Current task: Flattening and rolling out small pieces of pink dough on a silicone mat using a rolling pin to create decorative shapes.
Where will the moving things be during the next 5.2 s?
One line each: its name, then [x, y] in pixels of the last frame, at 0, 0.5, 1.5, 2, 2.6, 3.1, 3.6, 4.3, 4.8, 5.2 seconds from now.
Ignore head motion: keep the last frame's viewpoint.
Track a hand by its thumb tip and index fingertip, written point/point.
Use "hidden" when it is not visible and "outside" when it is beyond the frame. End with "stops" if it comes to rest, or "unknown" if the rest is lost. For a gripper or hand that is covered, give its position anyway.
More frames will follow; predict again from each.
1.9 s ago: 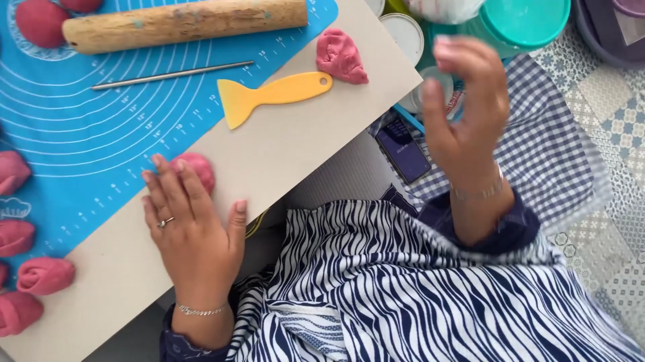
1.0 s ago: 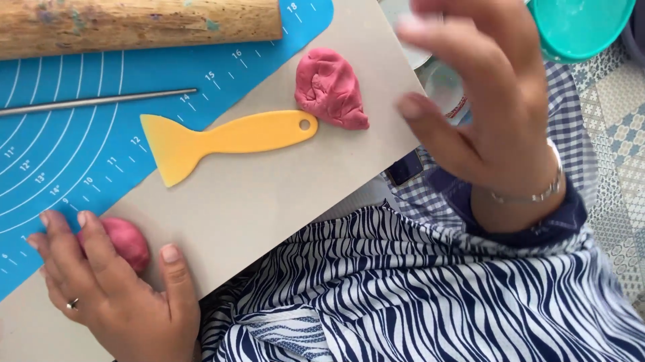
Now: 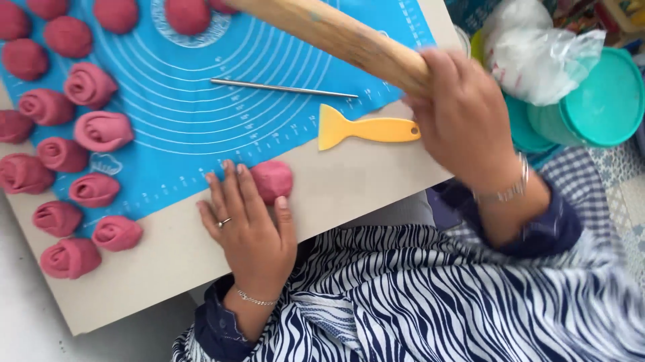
wooden rolling pin: [338, 35] [338, 110] [280, 197] [272, 173] [282, 195] [270, 155] [280, 195] [270, 174] [267, 155] [272, 183]
left hand: [280, 200]/[242, 168] [274, 212]/[248, 174] [241, 228]/[192, 197] [242, 180]/[190, 149] [259, 228]/[217, 188] [224, 148]/[183, 117] [254, 231]/[212, 196] [240, 192]/[201, 160] [233, 164]/[191, 132] [248, 213]/[207, 177]
right hand: [410, 95]/[420, 60] [382, 150]/[405, 119] [337, 185]/[320, 159] [299, 147]/[300, 103] [316, 191]/[319, 145] [287, 110]/[295, 68] [314, 191]/[316, 144] [292, 156]/[296, 105] [280, 124]/[284, 75] [298, 177]/[302, 125]

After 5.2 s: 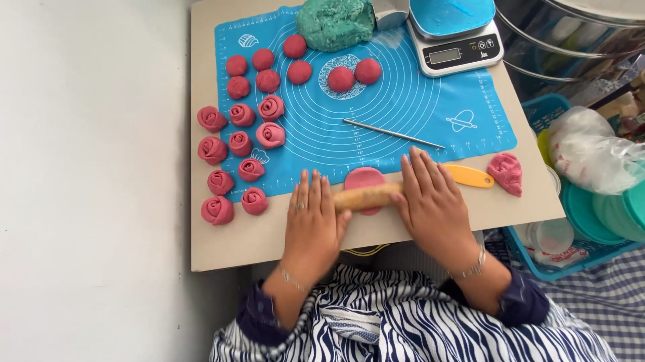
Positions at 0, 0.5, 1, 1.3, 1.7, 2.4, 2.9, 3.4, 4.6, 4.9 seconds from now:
wooden rolling pin: [369, 196] [365, 173] [371, 210] [368, 201] [362, 184] [363, 177] [361, 187] [361, 183] [374, 197] [374, 196]
left hand: [348, 212]/[326, 181] [342, 157]/[313, 130] [350, 243]/[329, 206] [349, 216]/[323, 182] [339, 182]/[318, 158] [339, 166]/[312, 144] [339, 190]/[313, 161] [336, 182]/[313, 155] [339, 215]/[329, 195] [337, 215]/[329, 195]
right hand: [392, 194]/[402, 159] [382, 142]/[393, 113] [395, 224]/[404, 185] [389, 201]/[401, 163] [381, 165]/[391, 134] [376, 156]/[390, 129] [381, 177]/[392, 145] [379, 167]/[390, 137] [470, 195]/[472, 170] [471, 196]/[471, 185]

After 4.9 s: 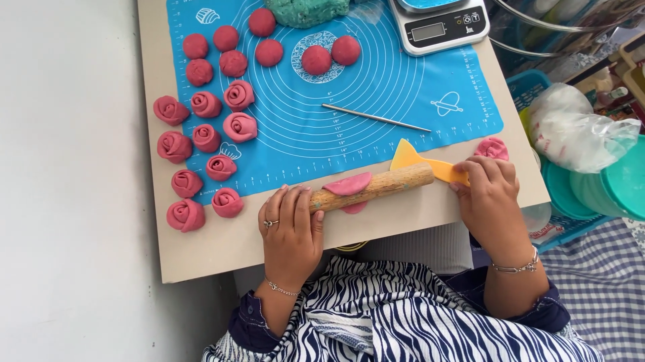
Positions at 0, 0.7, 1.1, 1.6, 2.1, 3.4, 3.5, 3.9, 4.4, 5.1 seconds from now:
wooden rolling pin: [358, 189] [356, 190] [356, 189] [354, 189] [352, 189] [337, 152] [339, 168] [348, 196] [346, 190] [341, 191]
smooth pink dough piece: [350, 189] [350, 189] [350, 189] [345, 189] [345, 179] [345, 179] [346, 184] [349, 196] [342, 192] [343, 178]
yellow plastic scraper: [433, 166] [464, 143] [454, 145] stops
left hand: [319, 211]/[309, 190] [320, 213]/[311, 192] [321, 213]/[310, 191] [323, 212]/[312, 188] [323, 213]/[311, 188] [330, 162]/[298, 134] [336, 191]/[304, 157] [345, 247]/[312, 205] [338, 226]/[312, 192] [336, 226]/[311, 191]
right hand: [457, 182]/[457, 170] [476, 159]/[492, 147] [465, 154]/[476, 143] [356, 189]/[345, 176] [353, 147]/[343, 139] [357, 147]/[365, 112] [365, 178]/[372, 138] [390, 233]/[385, 191] [352, 192]/[342, 181] [346, 147]/[344, 138]

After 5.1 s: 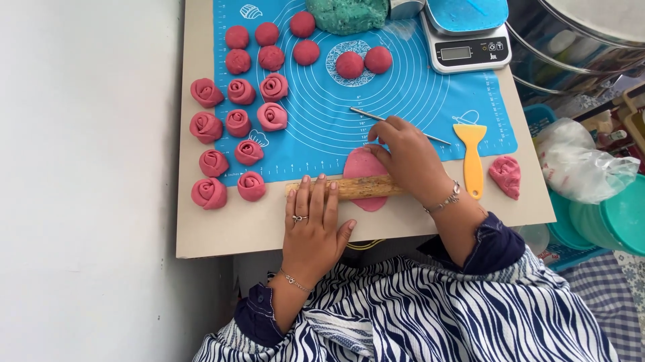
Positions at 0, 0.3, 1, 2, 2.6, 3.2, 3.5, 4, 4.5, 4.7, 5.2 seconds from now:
wooden rolling pin: [365, 187] [365, 189] [362, 140] [368, 190] [367, 187] [365, 189] [365, 189] [366, 178] [361, 136] [361, 138] [368, 176]
smooth pink dough piece: [366, 176] [366, 177] [364, 176] [364, 191] [360, 188] [365, 175] [366, 175] [365, 178] [363, 173] [362, 172] [367, 183]
thin metal rod: [400, 126] [400, 126] [386, 108] [418, 112] stops
left hand: [355, 221]/[336, 184] [355, 221]/[335, 185] [341, 119]/[317, 89] [354, 231]/[330, 190] [354, 226]/[329, 185] [353, 227]/[331, 186] [353, 227]/[331, 187] [354, 213]/[334, 173] [345, 129]/[318, 98] [346, 132]/[319, 102] [357, 221]/[331, 176]
right hand: [371, 148]/[370, 140] [397, 178]/[392, 163] [378, 114]/[386, 88] [377, 225]/[368, 194] [371, 201]/[365, 194] [358, 143]/[360, 141] [382, 146]/[379, 136] [392, 183]/[397, 147] [376, 103]/[386, 79] [377, 103]/[387, 78] [396, 182]/[404, 142]

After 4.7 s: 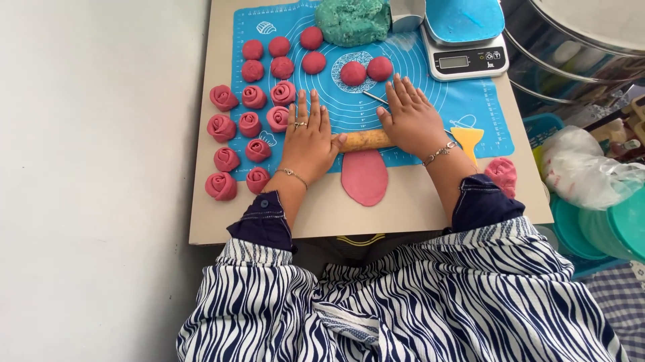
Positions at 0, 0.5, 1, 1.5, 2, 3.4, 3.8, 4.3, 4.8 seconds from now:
wooden rolling pin: [363, 141] [366, 174] [365, 178] [363, 179] [361, 178] [363, 161] [364, 140] [364, 158] [365, 178]
smooth pink dough piece: [364, 174] [365, 182] [362, 185] [365, 188] [367, 173] [365, 177] [364, 176] stops
left hand: [347, 135]/[323, 107] [354, 216]/[331, 174] [357, 221]/[333, 178] [356, 219]/[334, 178] [355, 220]/[333, 178] [353, 184]/[330, 149] [345, 137]/[321, 111] [347, 183]/[327, 149] [351, 220]/[334, 185]
right hand: [378, 109]/[388, 86] [392, 180]/[400, 143] [370, 198]/[361, 171] [368, 164]/[368, 163] [361, 147]/[361, 144] [391, 160]/[397, 132] [382, 116]/[388, 98] [386, 161]/[396, 128] [397, 216]/[405, 175]

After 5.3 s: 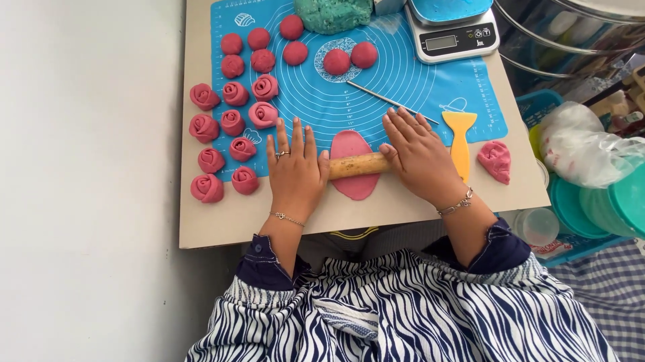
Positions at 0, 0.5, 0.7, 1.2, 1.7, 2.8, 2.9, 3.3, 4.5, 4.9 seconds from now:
wooden rolling pin: [356, 166] [357, 202] [356, 205] [356, 169] [357, 169] [359, 167] [359, 167] [361, 168] [400, 140] [399, 137]
left hand: [326, 152]/[309, 129] [338, 229]/[314, 192] [339, 234]/[315, 197] [333, 161]/[307, 136] [331, 157]/[311, 141] [336, 160]/[314, 143] [336, 160]/[315, 143] [325, 182]/[319, 160] [370, 214]/[360, 176] [359, 205]/[344, 176]
right hand: [380, 146]/[381, 119] [393, 237]/[394, 193] [393, 245]/[396, 199] [381, 161]/[389, 126] [360, 175]/[363, 151] [362, 208]/[359, 203] [362, 213]/[359, 206] [393, 175]/[392, 151] [420, 172]/[439, 156] [390, 159]/[399, 143]

